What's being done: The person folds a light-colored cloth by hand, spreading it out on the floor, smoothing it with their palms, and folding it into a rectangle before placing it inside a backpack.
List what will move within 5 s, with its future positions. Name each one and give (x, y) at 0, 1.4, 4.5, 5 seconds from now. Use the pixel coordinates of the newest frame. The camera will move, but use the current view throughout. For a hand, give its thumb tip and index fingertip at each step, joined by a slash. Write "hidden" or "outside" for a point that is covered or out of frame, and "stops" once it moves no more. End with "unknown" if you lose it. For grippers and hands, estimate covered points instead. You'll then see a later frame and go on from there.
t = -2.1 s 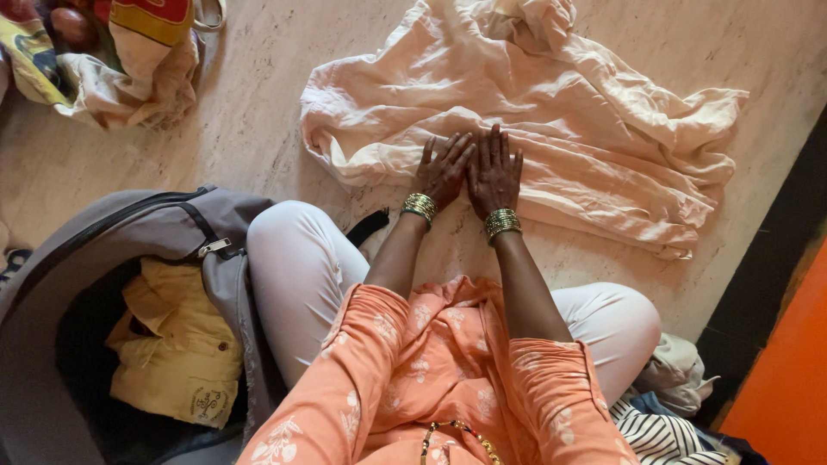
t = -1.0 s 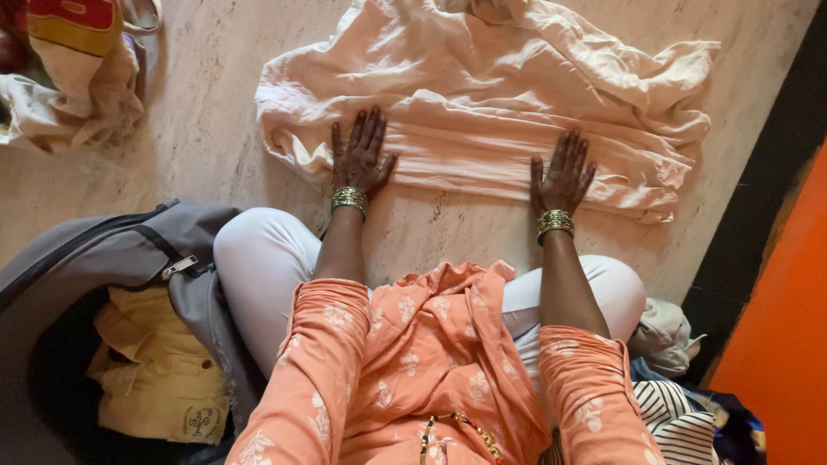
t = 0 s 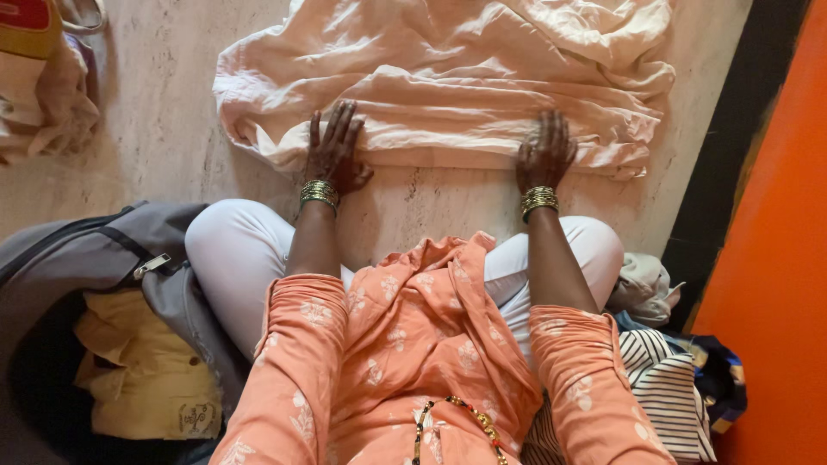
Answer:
left hand: (364, 165)/(354, 117) (333, 161)/(332, 127) unknown
right hand: (529, 141)/(546, 109) (554, 160)/(566, 136) unknown

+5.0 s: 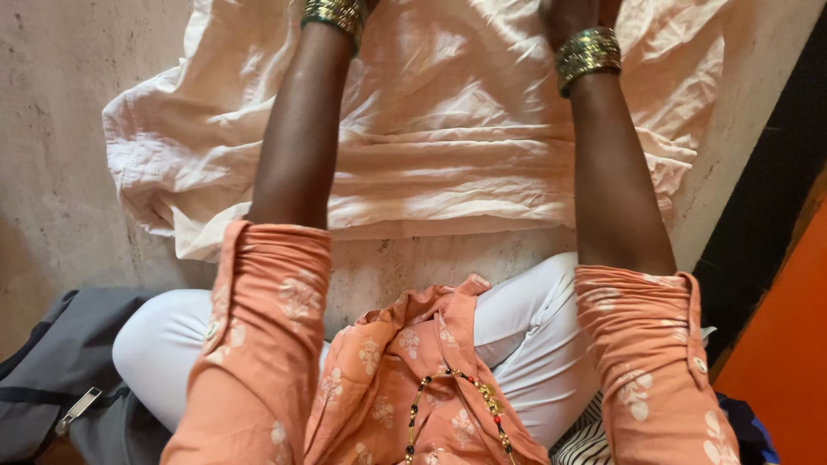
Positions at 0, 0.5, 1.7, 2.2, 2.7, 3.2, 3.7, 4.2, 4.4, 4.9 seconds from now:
cream long-sleeved shirt: hidden (432, 126) (413, 170) (381, 172) (364, 181) (355, 197) (373, 199) (390, 235) (399, 229) (402, 229)

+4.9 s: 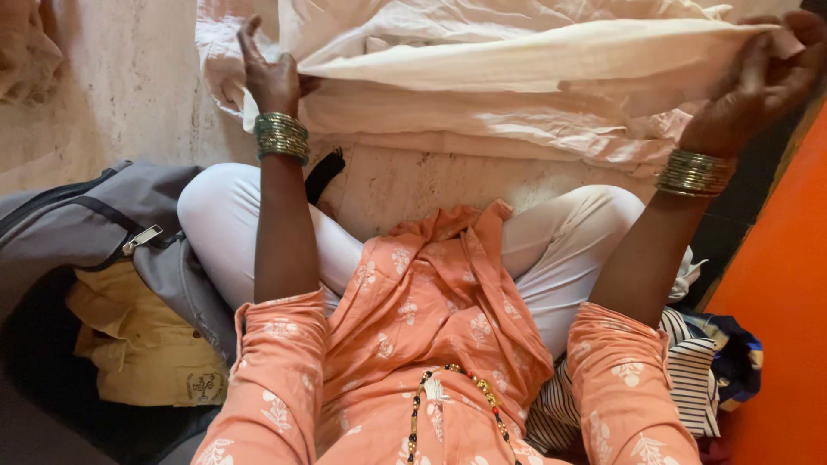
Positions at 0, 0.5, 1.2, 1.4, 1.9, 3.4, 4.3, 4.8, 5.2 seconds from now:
left hand: (288, 62)/(265, 31) (340, 60)/(343, 25) (366, 41)/(356, 32) (366, 37)/(353, 11) (399, 59)/(349, 10) (394, 61)/(388, 16) (393, 62)/(375, 11) unknown
right hand: (753, 46)/(764, 35) (614, 85)/(621, 80) (632, 90)/(637, 71) (676, 55)/(663, 80) (669, 20)/(693, 20) (470, 56)/(499, 17) (496, 54)/(529, 19) stops

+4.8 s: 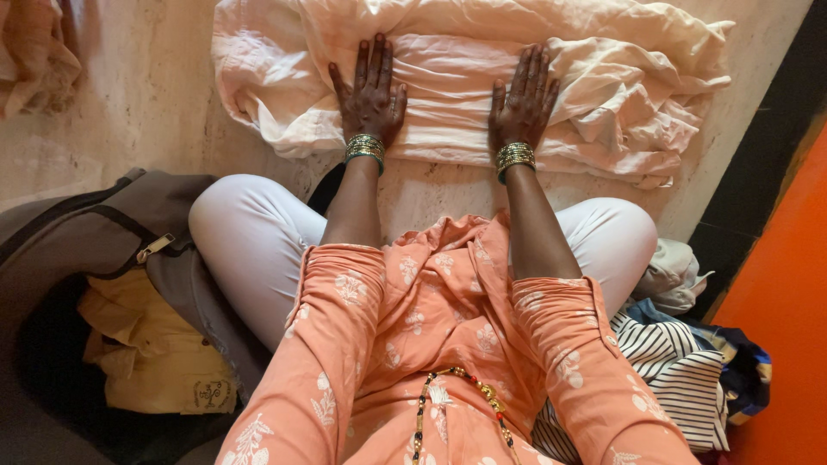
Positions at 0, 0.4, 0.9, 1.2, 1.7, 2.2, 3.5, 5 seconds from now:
right hand: (500, 79)/(530, 47) (501, 79)/(531, 47) (401, 83)/(414, 44) (464, 83)/(495, 45) (503, 89)/(530, 53) (526, 100)/(552, 62) (513, 105)/(544, 64) (486, 106)/(508, 68)

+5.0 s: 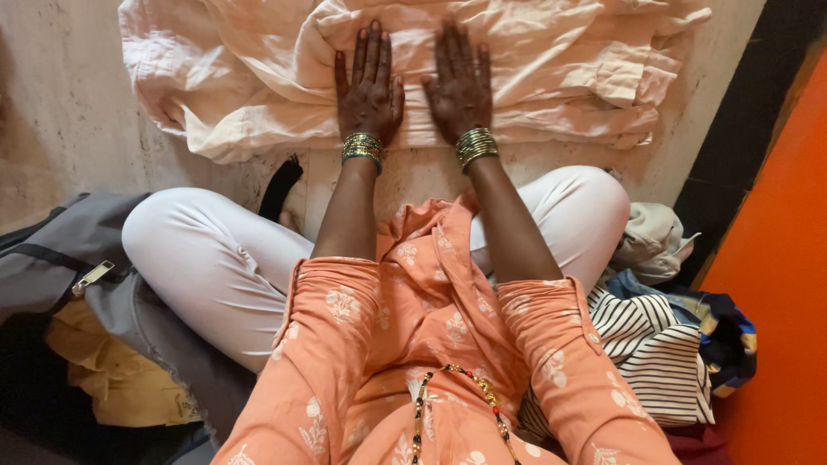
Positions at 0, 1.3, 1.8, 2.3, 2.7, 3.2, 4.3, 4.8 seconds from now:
cream long-sleeved shirt: (411, 67) (411, 67) (411, 67) (411, 67) (411, 67) (411, 67) (411, 67) (394, 50)
right hand: (422, 76)/(441, 30) (535, 42)/(576, 5) (536, 43)/(576, 6) (535, 41)/(578, 3) (536, 42)/(578, 5) (540, 40)/(582, 3) (559, 32)/outside (617, 17)/(693, 30)

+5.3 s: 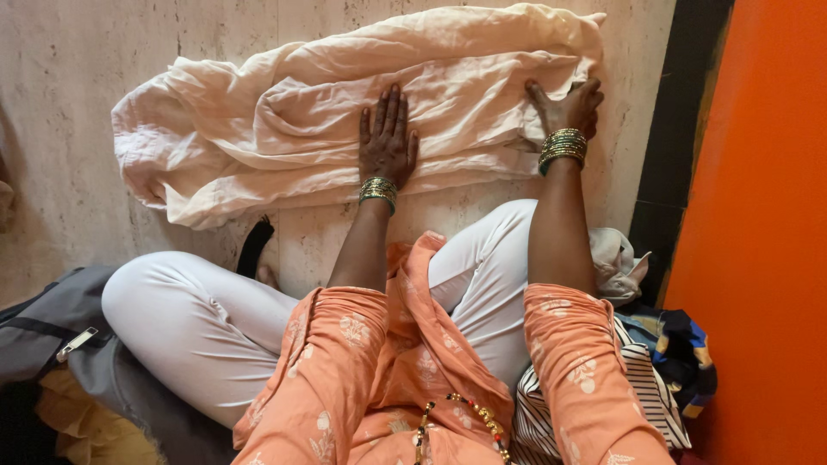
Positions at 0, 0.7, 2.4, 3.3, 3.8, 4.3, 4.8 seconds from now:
cream long-sleeved shirt: (359, 114) (314, 118) (284, 131) (251, 137) (223, 136) (217, 150) (232, 156)
left hand: (413, 132)/(401, 93) (389, 122)/(378, 98) (370, 134)/(370, 108) (382, 152)/(374, 124) (298, 200)/(320, 177) (294, 174)/(293, 188) (327, 204)/(307, 206)
right hand: (526, 85)/(587, 83) (364, 118)/(390, 85) (454, 94)/(486, 83) (365, 119)/(393, 61) (286, 140)/(293, 81) (362, 102)/(382, 103) (372, 124)/(399, 96)

